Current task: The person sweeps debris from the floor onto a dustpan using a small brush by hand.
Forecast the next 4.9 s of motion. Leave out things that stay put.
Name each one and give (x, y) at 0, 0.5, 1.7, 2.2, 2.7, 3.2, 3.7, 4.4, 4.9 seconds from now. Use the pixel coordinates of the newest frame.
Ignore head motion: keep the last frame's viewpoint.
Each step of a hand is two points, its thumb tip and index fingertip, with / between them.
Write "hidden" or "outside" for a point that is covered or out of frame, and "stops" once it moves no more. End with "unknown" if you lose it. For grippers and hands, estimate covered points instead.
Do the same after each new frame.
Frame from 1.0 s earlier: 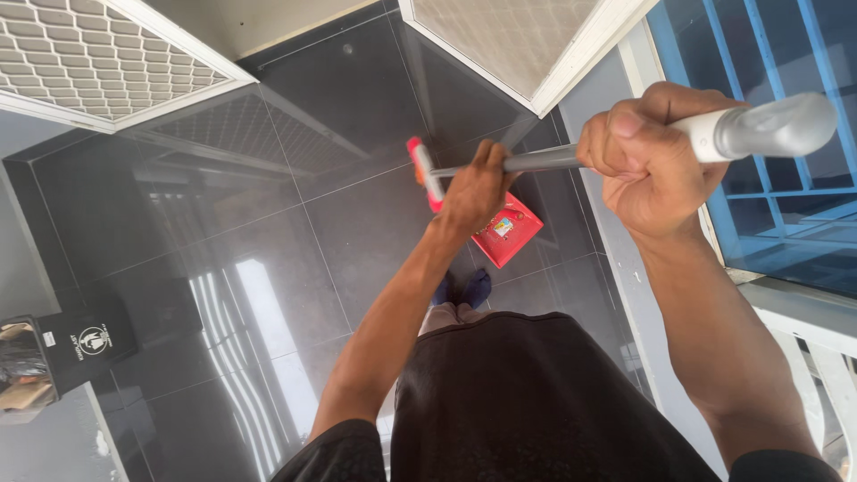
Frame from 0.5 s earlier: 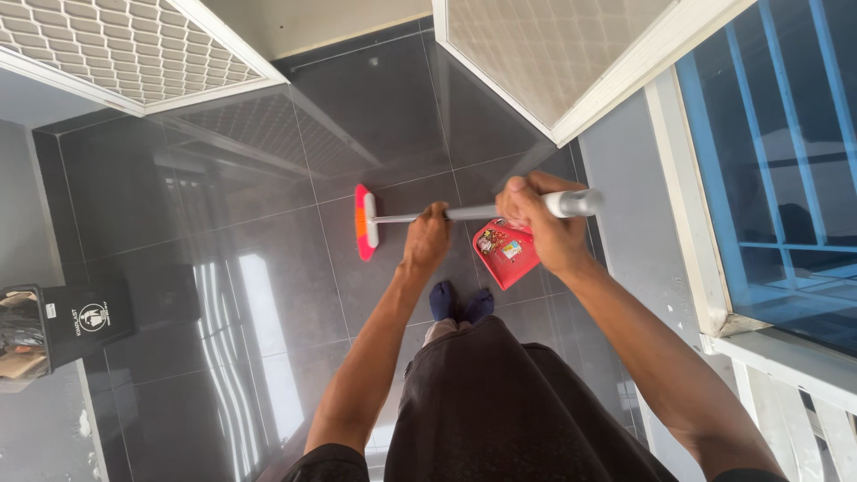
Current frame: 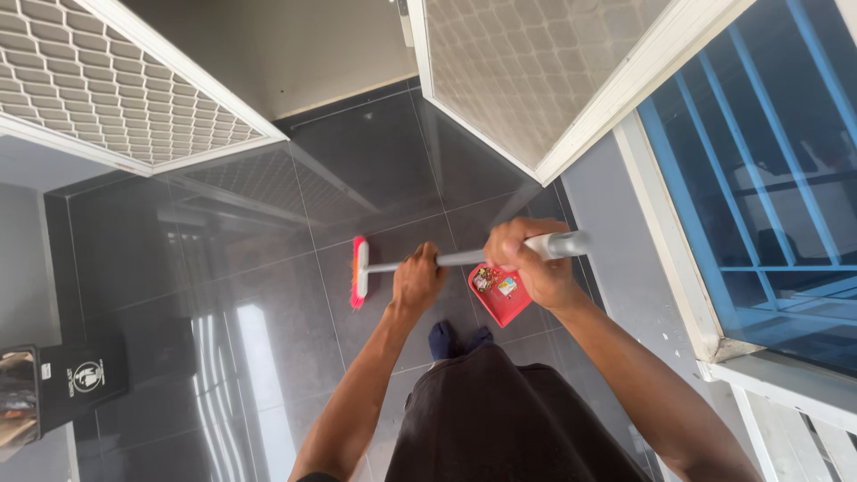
pink and orange broom with silver handle: (446, 260) (479, 257) (496, 238) (455, 212) (406, 140) (406, 119) (400, 107) (365, 43) (343, 32)
left hand: (445, 265)/(436, 255) (482, 258)/(470, 253) (489, 238)/(481, 227) (454, 218)/(447, 211) (412, 164)/(406, 156) (424, 150)/(419, 146) (417, 137)/(409, 130) (387, 85)/(383, 74) (363, 75)/(357, 68)
right hand: (511, 238)/(517, 260) (541, 250)/(567, 272) (597, 225)/(609, 244) (511, 164)/(514, 201) (461, 71)/(472, 106) (429, 34)/(436, 81) (432, 19)/(451, 64) outside outside

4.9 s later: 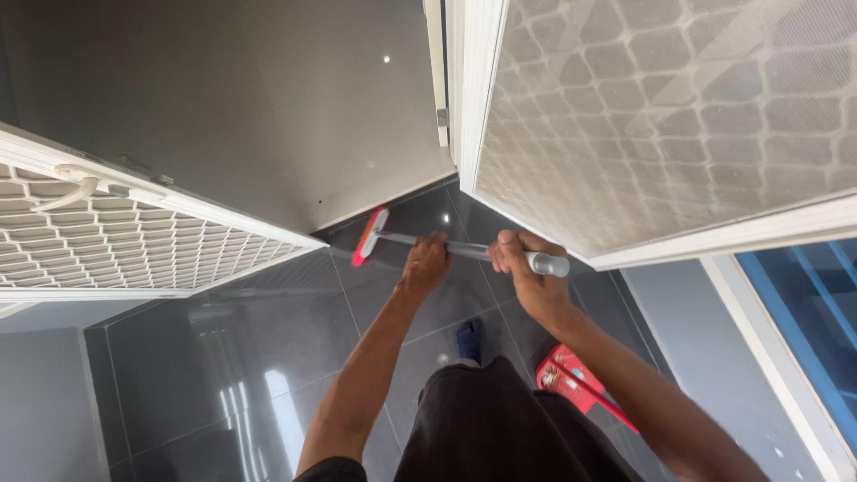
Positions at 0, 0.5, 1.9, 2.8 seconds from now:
pink and orange broom with silver handle: (454, 248) (481, 231) (606, 321) (739, 430)
left hand: (451, 251)/(444, 244) (475, 240)/(472, 226) (575, 322)/(578, 309) (686, 405)/(694, 395)
right hand: (502, 232)/(501, 265) (540, 225)/(533, 256) (718, 385)/(710, 406) outside

